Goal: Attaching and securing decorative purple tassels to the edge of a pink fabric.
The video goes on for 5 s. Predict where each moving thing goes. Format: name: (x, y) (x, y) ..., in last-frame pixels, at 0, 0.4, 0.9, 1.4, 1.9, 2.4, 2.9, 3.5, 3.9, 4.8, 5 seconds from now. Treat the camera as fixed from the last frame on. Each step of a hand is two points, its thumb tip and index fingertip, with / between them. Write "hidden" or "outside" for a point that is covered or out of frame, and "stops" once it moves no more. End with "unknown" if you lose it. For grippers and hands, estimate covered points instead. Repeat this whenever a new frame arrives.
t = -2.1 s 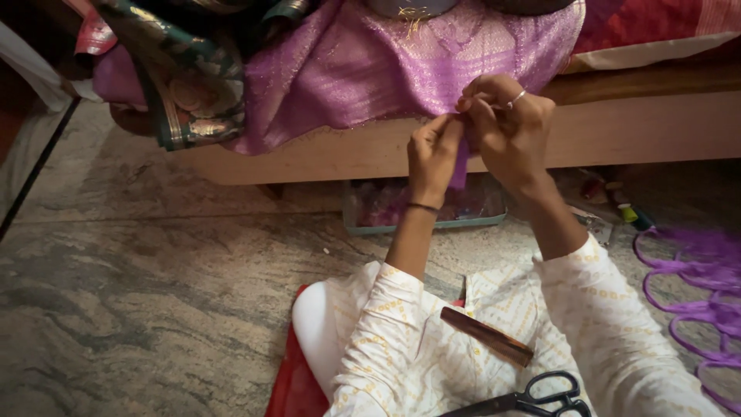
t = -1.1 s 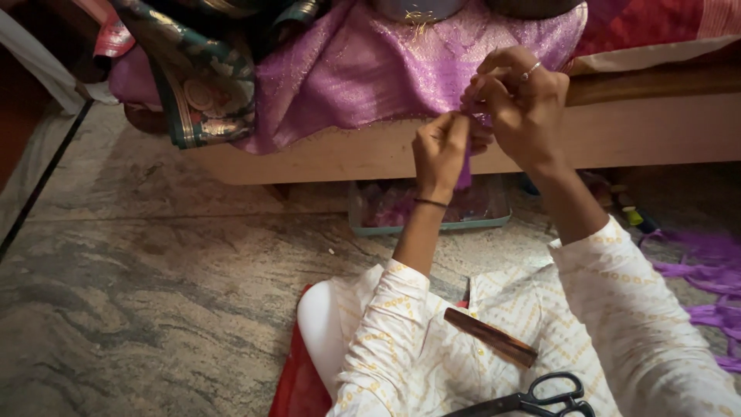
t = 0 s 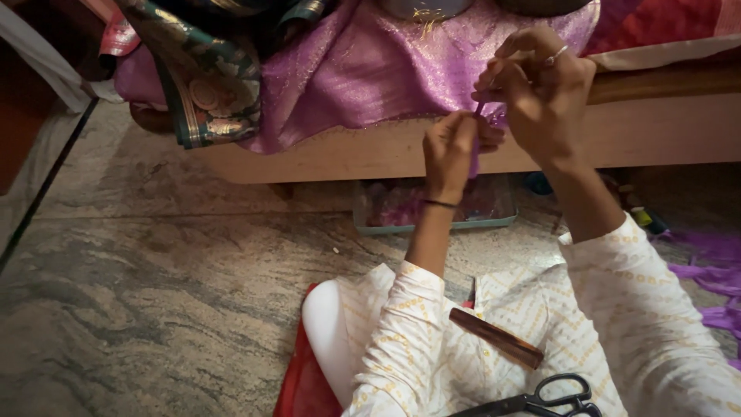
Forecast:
purple thread tassel: (475, 148) (474, 139) (486, 98) (488, 95) (492, 108) (498, 118) (491, 180) (490, 166) (488, 171) (506, 182) (509, 177)
pink fabric with gold weave: (403, 72) (402, 70) (400, 73) (399, 72) (404, 77) (416, 81) (418, 83) (425, 79) (429, 84) (430, 78) (427, 75)
left hand: (472, 117)/(490, 126) (468, 118)/(485, 128) (471, 134)/(484, 140) (467, 138)/(482, 139) (473, 156)/(476, 149) (478, 166)/(487, 169) (476, 161)/(489, 160) (484, 166)/(496, 165) (482, 174)/(487, 173) (489, 151)/(500, 150) (487, 154)/(491, 151)
right hand: (515, 54)/(497, 59) (509, 47)/(497, 55) (540, 10)/(519, 18) outside/(517, 8) (542, 28)/(527, 37) (532, 40)/(523, 48) (516, 208)/(513, 204) (500, 191)/(495, 190) (493, 156)/(483, 159) (521, 191)/(497, 199) (524, 205)/(505, 215)

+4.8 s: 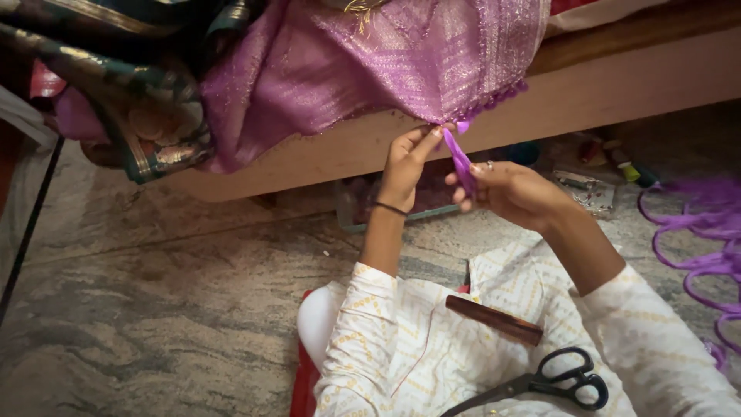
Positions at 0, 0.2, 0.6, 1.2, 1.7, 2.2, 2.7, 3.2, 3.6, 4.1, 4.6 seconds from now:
purple thread tassel: (460, 160) (461, 154) (452, 158) (445, 141) (446, 135) (443, 143) (447, 148) (437, 143) (440, 146) stops
brown comb: (494, 320) (494, 320) (494, 320) (494, 320) (494, 320) (494, 320) (489, 321) (488, 235) (486, 109) (497, 128) (494, 121)
pink fabric with gold weave: (364, 67) (358, 64) (353, 64) (366, 63) (362, 64) (364, 63) (371, 60) (363, 51) (363, 55) (364, 56) (365, 61)
left hand: (437, 132)/(450, 128) (435, 134)/(440, 131) (435, 134)/(437, 128) (440, 146)/(448, 140) (433, 128)/(442, 132) (436, 126)/(445, 125) (434, 123)/(448, 123) (428, 119)/(439, 118) (423, 116)/(434, 116) (428, 118)/(440, 117) (429, 122)/(443, 124)
right hand: (475, 167)/(453, 179) (480, 181)/(464, 194) (463, 195)/(455, 209) (457, 134)/(445, 130) (446, 144)/(436, 149) (458, 197)/(455, 184) (498, 327)/(490, 315) (506, 158)/(491, 154) (498, 120)/(470, 109) (501, 135)/(481, 123) (503, 130)/(480, 121)

